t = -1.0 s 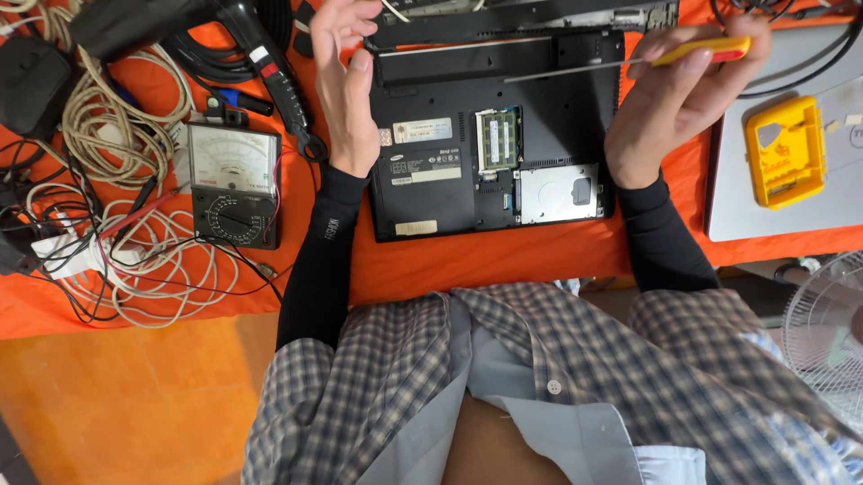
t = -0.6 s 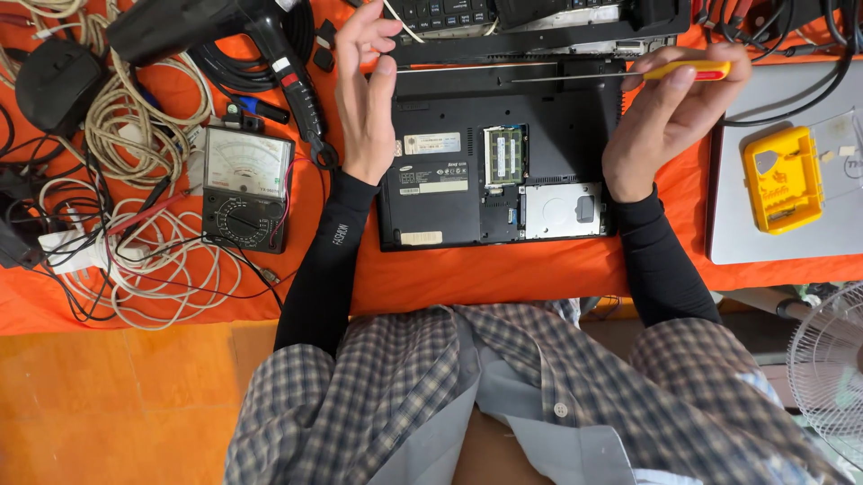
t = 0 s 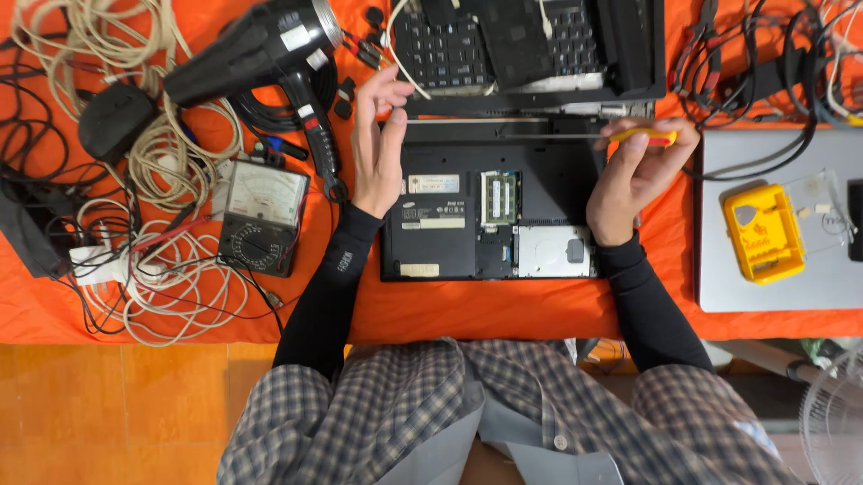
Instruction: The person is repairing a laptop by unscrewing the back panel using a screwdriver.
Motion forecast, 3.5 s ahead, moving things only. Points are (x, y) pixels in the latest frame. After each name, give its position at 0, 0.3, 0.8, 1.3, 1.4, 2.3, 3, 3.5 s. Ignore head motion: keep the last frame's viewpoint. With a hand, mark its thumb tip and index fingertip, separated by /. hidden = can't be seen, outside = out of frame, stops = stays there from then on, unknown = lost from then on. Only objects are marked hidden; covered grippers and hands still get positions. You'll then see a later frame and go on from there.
yellow and red handled screwdriver: (615, 137) (613, 146) (617, 145) (619, 143) (621, 144) (627, 161) (618, 162) (619, 167)
left hand: (397, 112)/(393, 70) (398, 120)/(395, 82) (401, 118)/(397, 82) (397, 115)/(395, 79) (395, 117)/(394, 80) (398, 120)/(395, 93) stops
right hand: (636, 135)/(650, 131) (634, 143)/(649, 135) (638, 145)/(653, 137) (645, 143)/(661, 132) (645, 145)/(661, 134) (655, 158)/(675, 144) (645, 161)/(661, 144) (646, 167)/(663, 152)

